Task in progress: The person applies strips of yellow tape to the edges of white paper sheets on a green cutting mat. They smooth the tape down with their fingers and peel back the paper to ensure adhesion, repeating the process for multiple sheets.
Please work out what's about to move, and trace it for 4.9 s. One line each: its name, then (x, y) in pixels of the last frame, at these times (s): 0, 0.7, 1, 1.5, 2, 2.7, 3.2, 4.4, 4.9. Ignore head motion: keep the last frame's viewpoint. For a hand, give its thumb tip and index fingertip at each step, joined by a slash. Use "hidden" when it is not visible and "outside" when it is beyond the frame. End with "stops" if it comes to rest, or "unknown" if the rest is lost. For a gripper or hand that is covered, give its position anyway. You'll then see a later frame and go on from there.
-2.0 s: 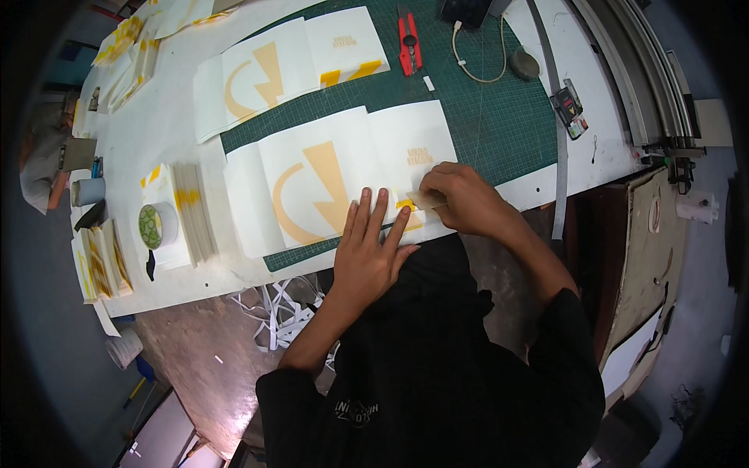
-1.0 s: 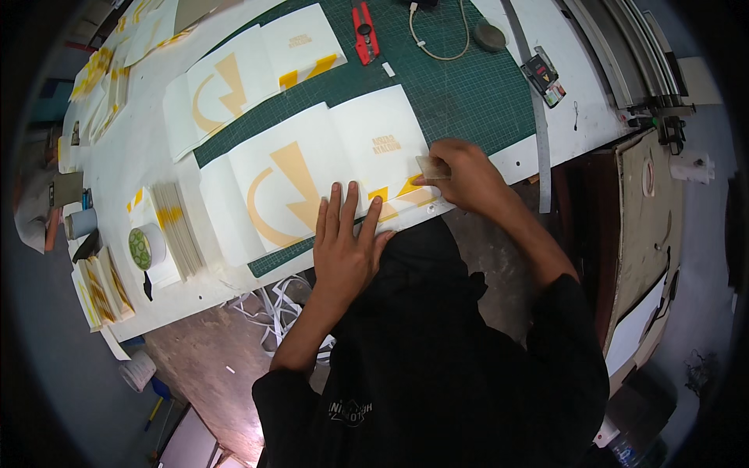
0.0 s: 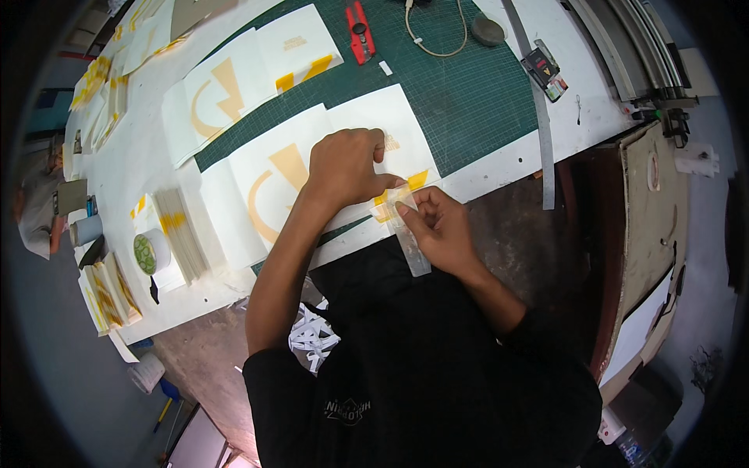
clear plastic scraper strip: (408, 232) (416, 233) (449, 216) (391, 240) (391, 240) (484, 178) (499, 177) (457, 180) (459, 188)
white sheet with yellow logo: (316, 175) (318, 174) (318, 176) (319, 175) (318, 175) (319, 174) (169, 174) (250, 81) (250, 81)
left hand: (397, 186)/(370, 164) (398, 188)/(368, 163) (396, 187)/(368, 164) (399, 187)/(369, 163) (399, 187)/(369, 163) (404, 199)/(392, 183) (88, 166)/(90, 169) (365, 182)/(364, 173) (374, 197)/(374, 179)
right hand: (400, 210)/(409, 206) (410, 208)/(421, 212) (448, 188)/(455, 191) (386, 219)/(400, 226) (389, 217)/(401, 220) (490, 160)/(493, 162) (508, 162)/(508, 166) (454, 188)/(447, 167) (453, 193)/(447, 173)

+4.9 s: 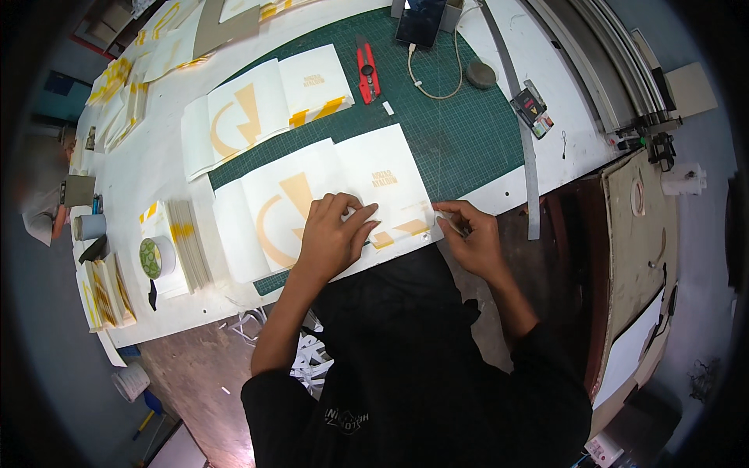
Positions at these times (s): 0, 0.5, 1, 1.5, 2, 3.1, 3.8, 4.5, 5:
clear plastic scraper strip: (449, 220) (447, 226) (431, 223) (431, 204) (434, 204) (447, 200) (454, 216) (385, 245) (486, 202)
left hand: (372, 226)/(373, 209) (372, 224)/(375, 209) (369, 226)/(375, 210) (395, 264)/(387, 227) (398, 264)/(385, 225) (411, 263)/(397, 224) (408, 260)/(396, 224) (386, 216)/(378, 194) (401, 230)/(387, 217)
right hand: (444, 225)/(439, 206) (434, 232)/(431, 210) (425, 222)/(420, 210) (411, 210)/(424, 201) (411, 212)/(427, 199) (428, 207)/(442, 191) (444, 213)/(454, 199) (382, 246)/(391, 227) (494, 190)/(498, 181)

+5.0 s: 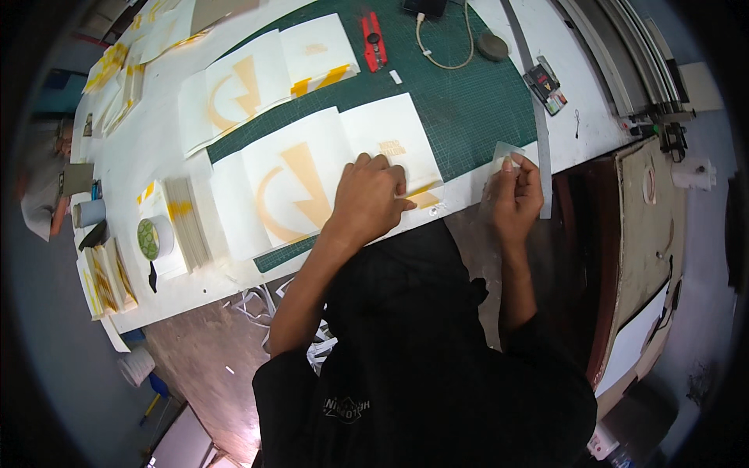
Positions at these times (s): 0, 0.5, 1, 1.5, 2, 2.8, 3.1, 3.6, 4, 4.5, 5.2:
clear plastic scraper strip: (497, 178) (507, 175) (481, 139) (469, 118) (477, 122) stops
white sheet with yellow logo: (325, 175) (176, 143) (273, 78) stops
left hand: (409, 204)/(394, 191) (115, 95)/(120, 92) (335, 62)/(326, 64) (331, 85)/(325, 71) (374, 194)/(373, 180) (373, 195)/(375, 185) (385, 213)/(384, 204) (380, 206)/(381, 196) (406, 234)/(395, 198) (414, 234)/(394, 198) (418, 233)/(401, 197)
right hand: (506, 165)/(510, 157) (515, 164)/(512, 161) (486, 133)/(482, 118) (447, 159)/(446, 136) (427, 211)/(421, 198) (430, 205)/(423, 197) (424, 204)/(422, 192) (420, 197)/(421, 190) (414, 189)/(420, 186) (415, 187)/(421, 185) (419, 181)/(435, 181)

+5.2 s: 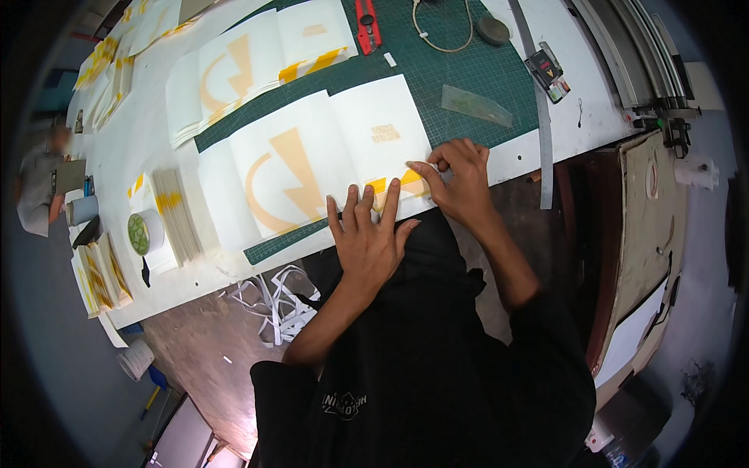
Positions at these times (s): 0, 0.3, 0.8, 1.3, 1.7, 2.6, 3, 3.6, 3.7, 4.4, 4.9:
white sheet with yellow logo: (314, 161) (313, 161) (313, 162) (314, 162) (312, 162) (315, 161) (315, 162) (129, 42) (182, 31) (258, 64) (258, 64)
left hand: (414, 221)/(395, 184) (413, 222)/(395, 184) (413, 220)/(393, 182) (407, 213)/(393, 182) (392, 175)/(375, 167) (396, 179)/(372, 159) (403, 186)/(391, 175) (166, 5)/outside outside (364, 164)/(365, 151) (385, 207)/(381, 187)
right hand: (414, 167)/(431, 167) (418, 165)/(430, 167) (414, 161)/(428, 167) (421, 161)/(435, 165) (429, 168)/(439, 168) (443, 171)/(461, 168) (476, 150)/(489, 153) (481, 162)/(485, 165) (477, 165)/(481, 168) (419, 198)/(415, 184) (422, 196)/(418, 186)

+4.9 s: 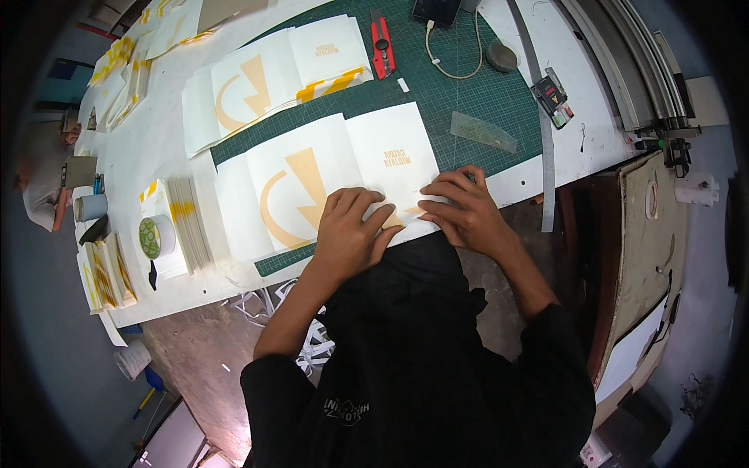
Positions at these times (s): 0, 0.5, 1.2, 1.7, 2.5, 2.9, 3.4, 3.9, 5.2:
left hand: (393, 227)/(390, 209) (391, 222)/(388, 211) (390, 221)/(387, 212) (400, 242)/(390, 212) (410, 241)/(390, 209) (416, 241)/(399, 205) (407, 208)/(394, 199) (408, 197)/(388, 188) (412, 198)/(385, 183)
right hand: (429, 218)/(425, 208) (425, 221)/(422, 207) (418, 219)/(422, 209) (410, 203)/(416, 197) (417, 197)/(432, 190) (418, 195)/(435, 190) (428, 186)/(442, 188) (440, 199)/(449, 202) (448, 197)/(462, 201)

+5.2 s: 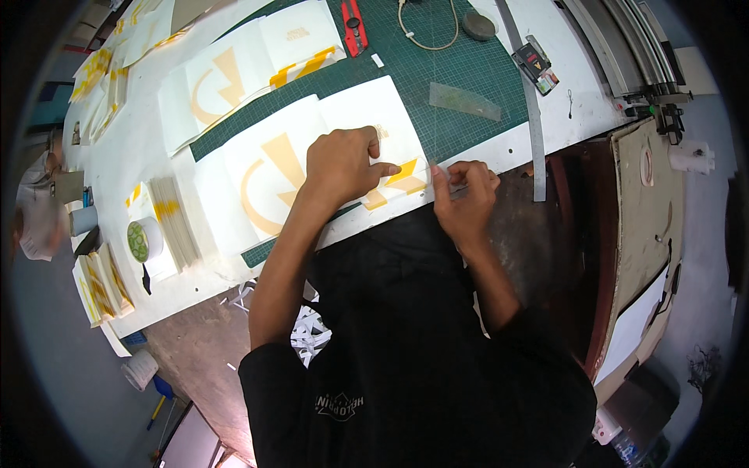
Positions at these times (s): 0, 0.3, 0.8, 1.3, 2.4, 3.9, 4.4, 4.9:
clear plastic scraper strip: (465, 102) (465, 102) (463, 101) (425, 183) (487, 180) (472, 153) (442, 173) (441, 179)
white sheet with yellow logo: (308, 165) (309, 164) (308, 164) (308, 163) (303, 168) (246, 67) stops
left hand: (396, 174)/(367, 161) (396, 175)/(368, 160) (395, 175)/(367, 160) (396, 175)/(368, 162) (403, 193)/(385, 179) (318, 72)/(313, 60) (364, 173)/(358, 157) (365, 172)/(361, 156)
right hand: (434, 171)/(449, 174) (431, 173)/(443, 177) (451, 116)/(474, 112) (422, 173)/(436, 162) (487, 172)/(498, 166) (473, 133)/(480, 131) (436, 184)/(435, 156) (433, 192)/(429, 161)

